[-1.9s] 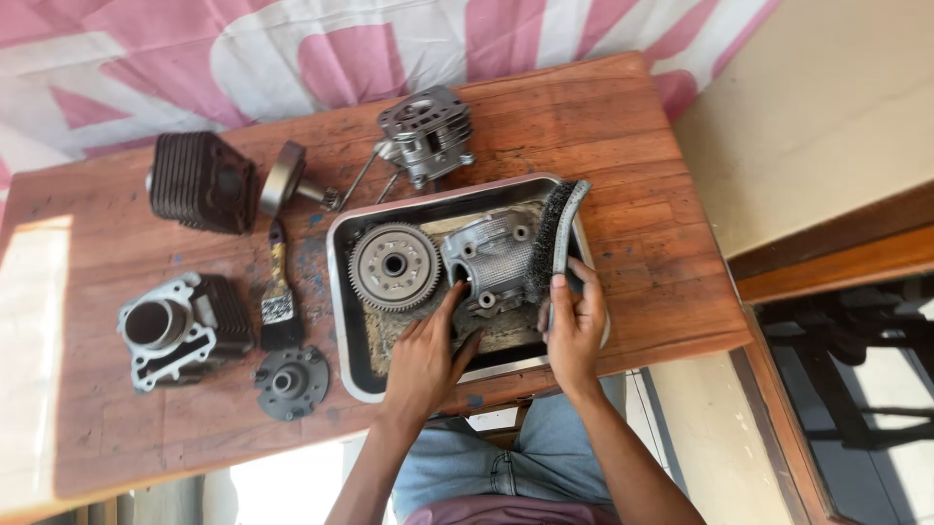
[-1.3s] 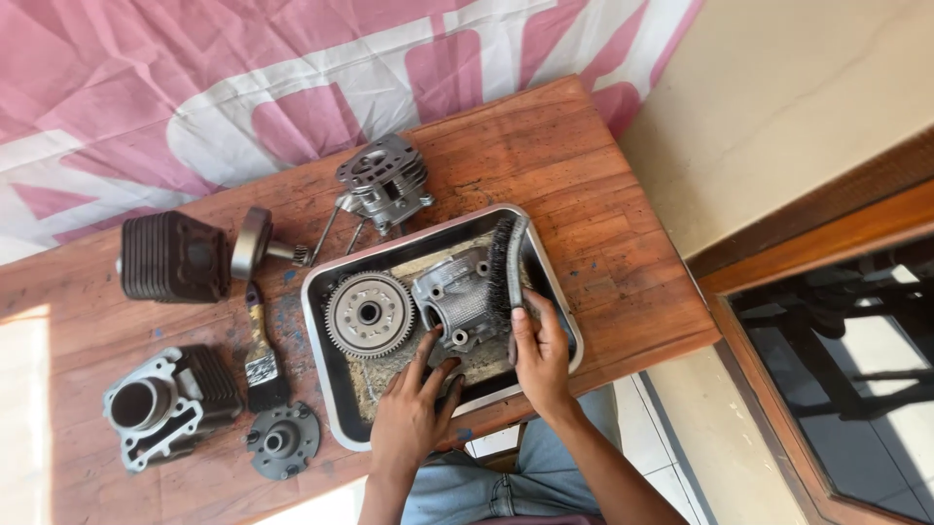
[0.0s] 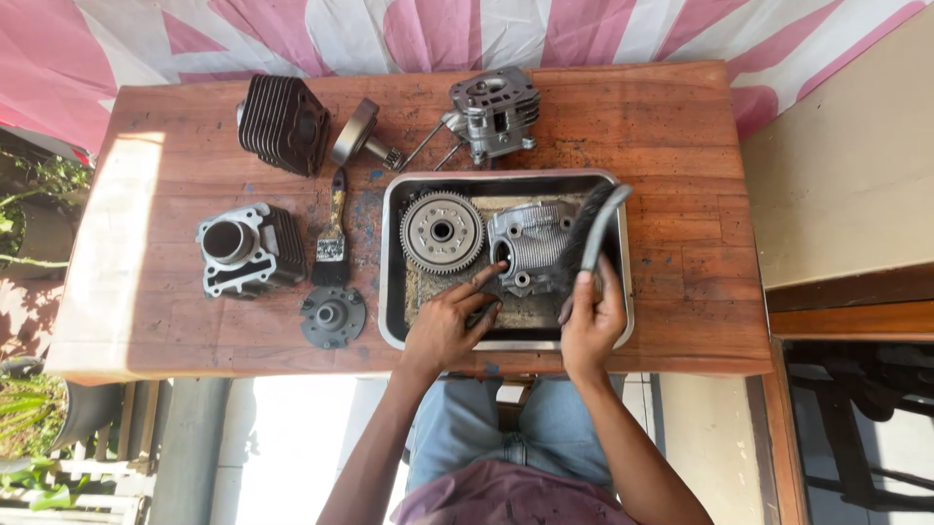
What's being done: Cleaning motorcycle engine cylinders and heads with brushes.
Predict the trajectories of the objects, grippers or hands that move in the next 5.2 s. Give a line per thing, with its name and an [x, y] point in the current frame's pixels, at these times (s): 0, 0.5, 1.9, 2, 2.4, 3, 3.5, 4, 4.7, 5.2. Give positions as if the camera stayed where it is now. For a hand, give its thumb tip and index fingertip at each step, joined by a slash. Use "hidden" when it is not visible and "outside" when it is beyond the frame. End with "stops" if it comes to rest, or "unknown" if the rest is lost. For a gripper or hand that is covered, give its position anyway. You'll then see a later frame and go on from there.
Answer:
curved grey-handled scrub brush: [593, 239] [584, 240] [569, 238] [558, 244] [581, 238] [560, 238] [556, 243] [544, 246] [542, 267] [568, 292]
left hand: [499, 311]/[497, 306] [497, 310]/[497, 307] [531, 297]/[502, 251] [531, 300]/[505, 251] [515, 301]/[507, 270] [515, 299]/[507, 264] [510, 297]/[509, 269] [510, 297]/[505, 258] [511, 300]/[494, 243] [512, 300]/[502, 251]
right hand: [589, 277]/[600, 249] [574, 280]/[586, 253] [572, 283]/[573, 258] [573, 285]/[566, 262] [579, 284]/[587, 258] [567, 277]/[570, 245] [565, 283]/[565, 254] [585, 287]/[560, 251] [568, 320]/[563, 289] [587, 352]/[581, 328]

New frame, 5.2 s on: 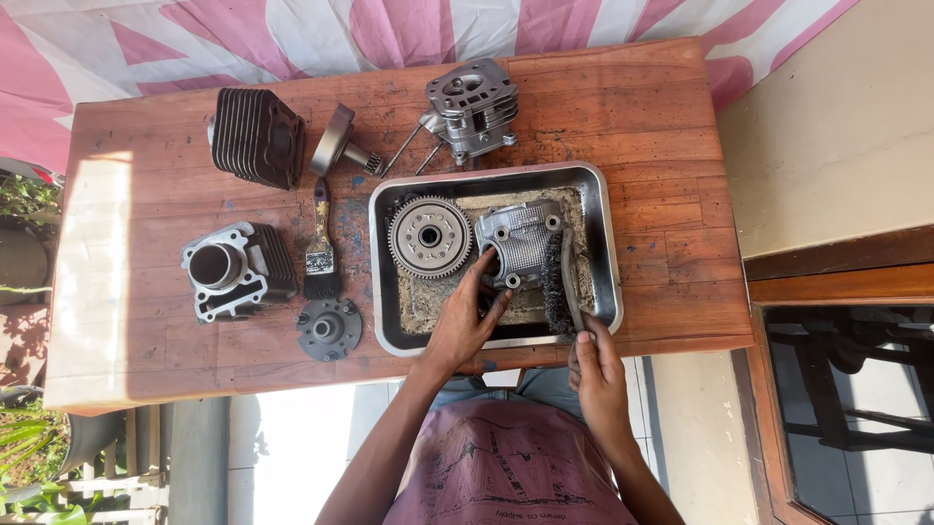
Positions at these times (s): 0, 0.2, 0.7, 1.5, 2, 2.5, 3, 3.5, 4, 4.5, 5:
curved grey-handled scrub brush: [562, 281] [557, 243] [553, 284] [556, 252] [558, 261] [561, 259] [536, 254] [530, 245] [524, 240] [515, 231] [528, 271]
left hand: [510, 296]/[495, 248] [508, 295]/[481, 240] [509, 297]/[497, 245] [506, 296]/[499, 244] [515, 296]/[477, 238] [524, 299]/[490, 234] stops
right hand: [584, 338]/[577, 315] [576, 297]/[583, 265] [568, 341]/[568, 306] [576, 303]/[572, 270] [575, 317]/[577, 281] [581, 311]/[573, 280] [569, 305]/[557, 270] [566, 296]/[553, 260] [566, 278]/[554, 248] [554, 276]/[543, 245] [568, 327]/[553, 290]

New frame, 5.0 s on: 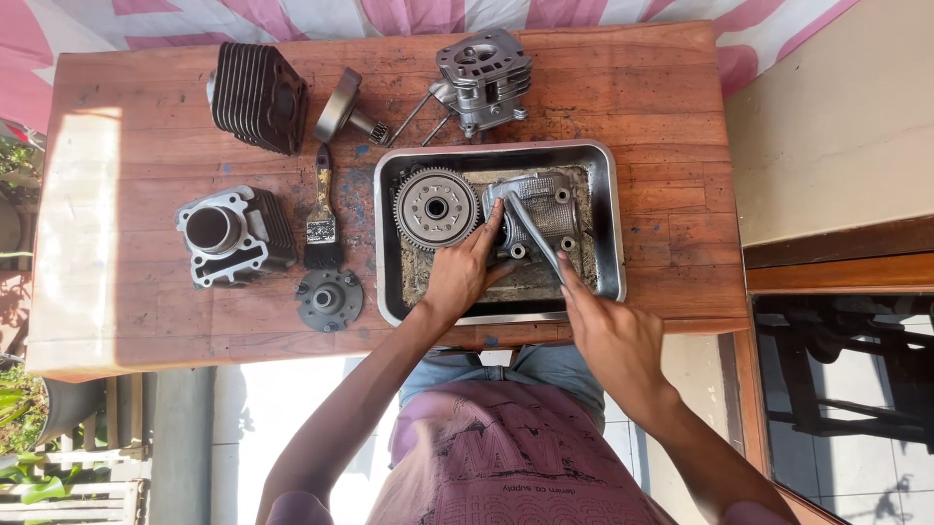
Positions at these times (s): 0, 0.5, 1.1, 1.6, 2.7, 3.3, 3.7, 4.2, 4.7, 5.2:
curved grey-handled scrub brush: [536, 238] [537, 252] [549, 252] [557, 247] [557, 258] [542, 249] [549, 264] [544, 263] [540, 249] [556, 242]
left hand: [514, 263]/[502, 203] [515, 265]/[501, 204] [518, 263]/[500, 201] [516, 260]/[497, 201] [503, 266]/[497, 244] [501, 272]/[495, 251] [502, 272]/[497, 252] [502, 272]/[497, 251] [506, 269]/[503, 244] [509, 272]/[506, 238]
right hand: [571, 295]/[560, 258] [581, 309]/[570, 275] [586, 299]/[573, 269] [599, 286]/[585, 262] [603, 288]/[593, 280] [587, 276]/[577, 269] [596, 294]/[586, 285] [589, 295]/[579, 286] [583, 286]/[574, 275] [594, 283]/[589, 272]

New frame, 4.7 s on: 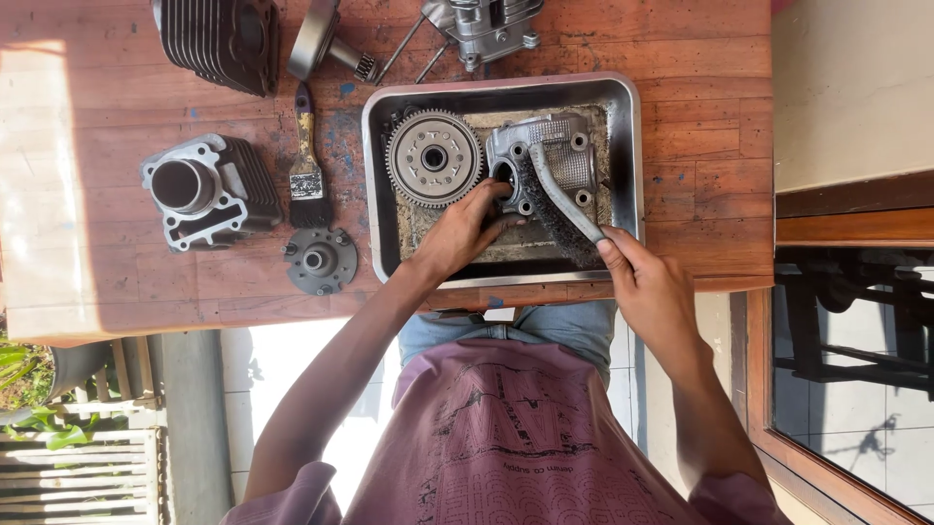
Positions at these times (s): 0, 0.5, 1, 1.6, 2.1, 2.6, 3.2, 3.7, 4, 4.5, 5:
curved grey-handled scrub brush: [556, 200] [574, 190] [575, 171] [580, 170] [534, 176] [582, 167] [564, 170] [573, 163] [548, 167] [547, 165] [569, 171]
right hand: [604, 244]/[593, 230] [616, 239]/[610, 225] [609, 226]/[602, 215] [598, 233]/[588, 215] [566, 232]/[559, 213] [586, 231]/[582, 206] [579, 231]/[574, 210] [576, 228]/[567, 214] [575, 226]/[561, 218] [579, 219]/[565, 224] [589, 233]/[573, 227]

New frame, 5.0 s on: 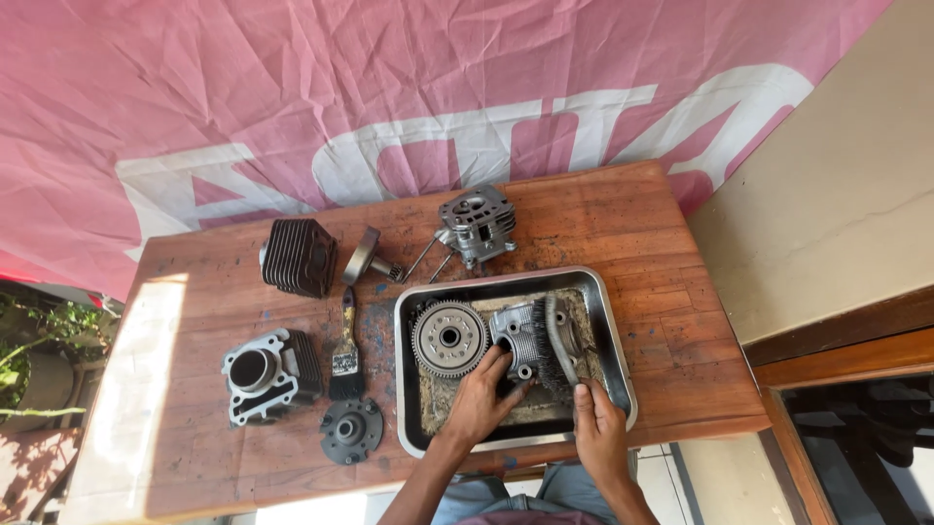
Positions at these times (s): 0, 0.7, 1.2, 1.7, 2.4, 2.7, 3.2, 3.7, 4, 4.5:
curved grey-handled scrub brush: [553, 341] [539, 326] [554, 332] [538, 300] [533, 318] [535, 326] [525, 326] [528, 315] [553, 278] [543, 290]
left hand: [528, 385]/[514, 360] [521, 381]/[508, 354] [521, 380]/[509, 352] [540, 391]/[494, 304] [530, 391]/[505, 297] [524, 388]/[503, 297] stops
right hand: [579, 391]/[566, 388] [565, 375]/[557, 375] [575, 380]/[565, 382] [572, 333]/[563, 332] [581, 301]/[574, 297] [588, 306]/[578, 302] [583, 305]/[570, 307] [586, 282]/[573, 283] [612, 252]/[604, 251] [599, 265]/[586, 261]

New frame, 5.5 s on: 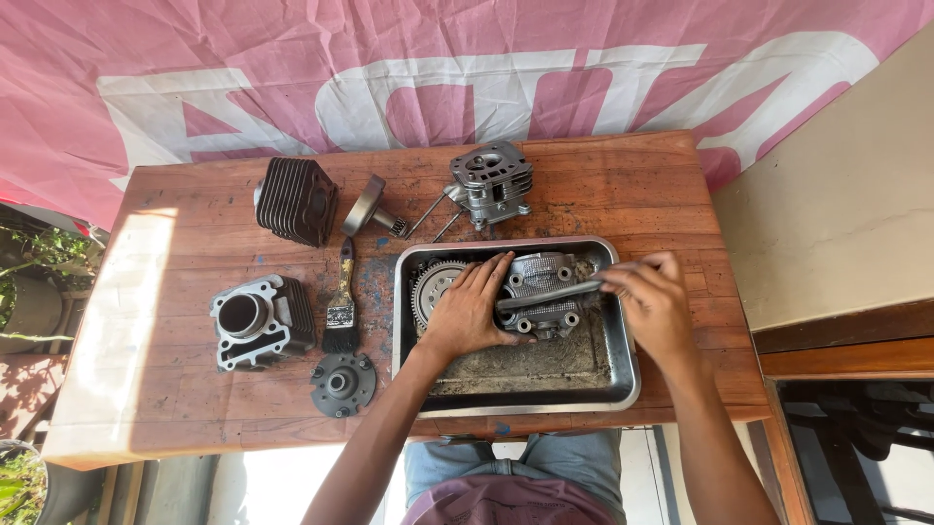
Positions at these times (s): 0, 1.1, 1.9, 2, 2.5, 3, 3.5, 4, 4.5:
curved grey-handled scrub brush: [552, 298] [577, 312] [540, 372] [541, 372] [532, 375] stops
paintbrush with worn yellow handle: [341, 303] [341, 303] [341, 303] [341, 303] [341, 303] [341, 303] [344, 283] [510, 324] [572, 338]
left hand: [526, 346]/[512, 251] [526, 347]/[509, 251] [525, 349]/[509, 253] [524, 350]/[509, 254] [525, 350]/[510, 254] [407, 285]/[396, 265] [368, 309]/[335, 277] [498, 365]/[505, 313] [533, 355]/[491, 293]
right hand: [604, 279]/[600, 278] [629, 299]/[617, 301] [587, 361]/[586, 361] [589, 358]/[589, 360] [559, 339]/[574, 295] [535, 339]/[541, 289] [541, 342]/[544, 293] [553, 384]/[565, 335] [553, 331]/[550, 314]

